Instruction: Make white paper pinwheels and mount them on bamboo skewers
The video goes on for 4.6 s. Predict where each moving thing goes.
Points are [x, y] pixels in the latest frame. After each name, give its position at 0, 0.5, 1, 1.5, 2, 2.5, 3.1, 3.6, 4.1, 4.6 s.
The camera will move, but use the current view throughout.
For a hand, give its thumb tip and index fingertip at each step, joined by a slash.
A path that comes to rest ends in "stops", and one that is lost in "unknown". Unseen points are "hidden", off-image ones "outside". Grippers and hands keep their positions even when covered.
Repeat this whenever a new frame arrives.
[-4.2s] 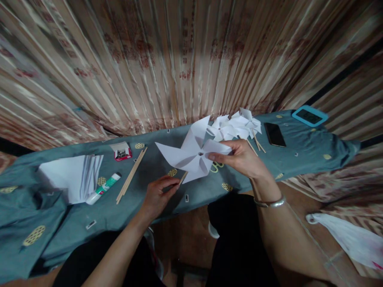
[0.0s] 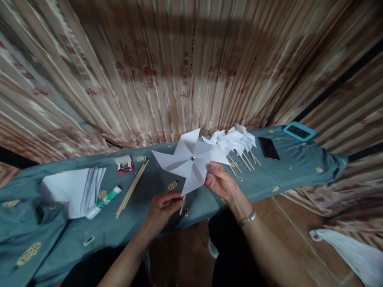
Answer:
white paper pinwheel on a bamboo stick: [192, 159] [192, 158] [192, 158] [193, 159] [193, 160] [189, 156] [193, 161] [184, 155] [183, 155] [187, 157]
right hand: [208, 166]/[202, 165] [201, 166]/[198, 163] [199, 164]/[196, 161] [196, 164]/[195, 163] [195, 165]/[194, 163] [198, 167]/[198, 166] [207, 156]/[207, 152] [215, 160]/[210, 159] [193, 173]/[191, 172] [205, 164]/[203, 163]

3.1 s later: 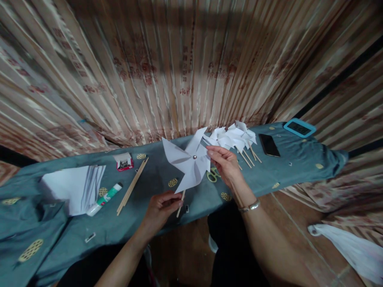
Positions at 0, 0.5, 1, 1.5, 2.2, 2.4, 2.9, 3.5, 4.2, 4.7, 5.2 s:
white paper pinwheel on a bamboo stick: [193, 158] [184, 151] [183, 151] [187, 153] [188, 154] [184, 151] [183, 151] [174, 146] [182, 151] [183, 150] [188, 153]
left hand: [182, 202]/[183, 198] [180, 198]/[181, 193] [181, 197]/[180, 192] [182, 199]/[182, 195] [183, 199]/[183, 195] [182, 197]/[182, 193] [182, 196]/[182, 192] [179, 192]/[177, 188] [181, 194]/[181, 190] [183, 196]/[182, 191] [185, 198]/[185, 194]
right hand: [207, 152]/[207, 148] [215, 157]/[210, 156] [193, 169]/[191, 169] [205, 160]/[204, 160] [221, 149]/[222, 143] [209, 161]/[205, 161] [198, 168]/[192, 169] [203, 161]/[195, 171] [179, 174]/[182, 180] [188, 171]/[189, 176] [202, 161]/[201, 163]

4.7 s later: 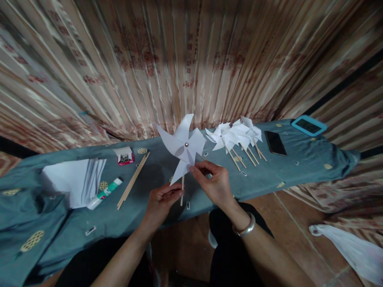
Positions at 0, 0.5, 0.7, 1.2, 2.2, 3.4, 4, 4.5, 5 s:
white paper pinwheel on a bamboo stick: [186, 146] [191, 149] [194, 152] [201, 157] [167, 137] [216, 134] [218, 137] [216, 138] [214, 140]
left hand: [185, 193]/[184, 188] [186, 195]/[186, 191] [188, 198]/[188, 193] [191, 201]/[192, 201] [181, 183]/[179, 178] [182, 188]/[180, 178] [180, 192]/[179, 182] [133, 191]/[136, 186] [94, 199]/[99, 194]
right hand: [191, 167]/[191, 172] [206, 158]/[205, 160] [212, 153]/[211, 155] [219, 146]/[217, 143] [194, 179]/[193, 183] [227, 164]/[230, 169] [229, 164]/[233, 169] [231, 163]/[234, 166] [192, 173]/[192, 176]

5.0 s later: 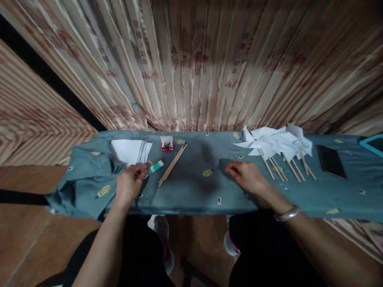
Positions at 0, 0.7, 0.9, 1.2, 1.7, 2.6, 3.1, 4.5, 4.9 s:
square white paper sheet: [127, 151] [127, 151] [127, 151] [126, 152] [122, 153] [142, 147] [212, 185] [204, 177] [203, 178]
left hand: [145, 171]/[147, 168] [138, 167]/[137, 159] [139, 167]/[135, 160] [134, 166]/[132, 160] [125, 167]/[127, 165] [138, 165]/[142, 164] [192, 191]/[197, 193] [212, 214]/[212, 190] [210, 214]/[212, 191]
right hand: [227, 170]/[226, 172] [177, 161]/[179, 159] [179, 162]/[179, 159] [180, 163]/[180, 159] [180, 162]/[180, 159] [180, 162]/[180, 158] [232, 183]/[246, 159] [215, 176]/[213, 170] [217, 173]/[218, 175]

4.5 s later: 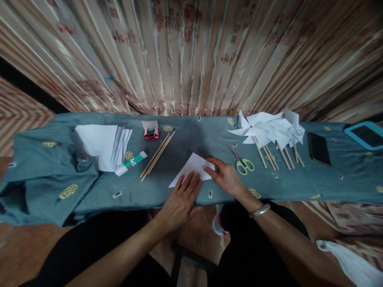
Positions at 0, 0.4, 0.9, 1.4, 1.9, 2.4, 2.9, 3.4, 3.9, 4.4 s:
square white paper sheet: [193, 170] [193, 170] [193, 170] [194, 170] [197, 172] [197, 173] [199, 173] [210, 157] [190, 173] [196, 188]
left hand: [201, 208]/[202, 183] [199, 208]/[203, 184] [199, 205]/[202, 182] [200, 204]/[202, 182] [172, 210]/[181, 191] [172, 213]/[177, 193] [172, 212]/[178, 193] [189, 201]/[203, 186] [185, 188]/[190, 189] [182, 207]/[188, 202]
right hand: [206, 168]/[204, 161] [208, 165]/[209, 166] [208, 164]/[209, 165] [202, 177]/[207, 159] [225, 173]/[224, 161] [218, 177]/[216, 170] [218, 179]/[217, 174] [222, 178]/[218, 179] [212, 190]/[200, 181] [218, 194]/[209, 192]

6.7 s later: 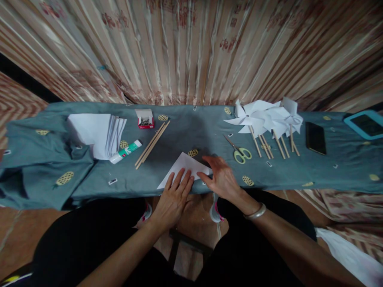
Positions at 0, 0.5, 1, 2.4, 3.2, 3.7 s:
square white paper sheet: [184, 168] [185, 169] [187, 171] [186, 170] [184, 161] [191, 164]
left hand: [193, 199]/[194, 178] [186, 200]/[190, 180] [159, 207]/[165, 187] [154, 207]/[161, 189] [167, 185]/[165, 164] [177, 178]/[180, 163]
right hand: [198, 172]/[200, 160] [199, 174]/[200, 159] [218, 173]/[214, 161] [220, 171]/[217, 157] [202, 165]/[199, 166] [209, 177]/[199, 171]

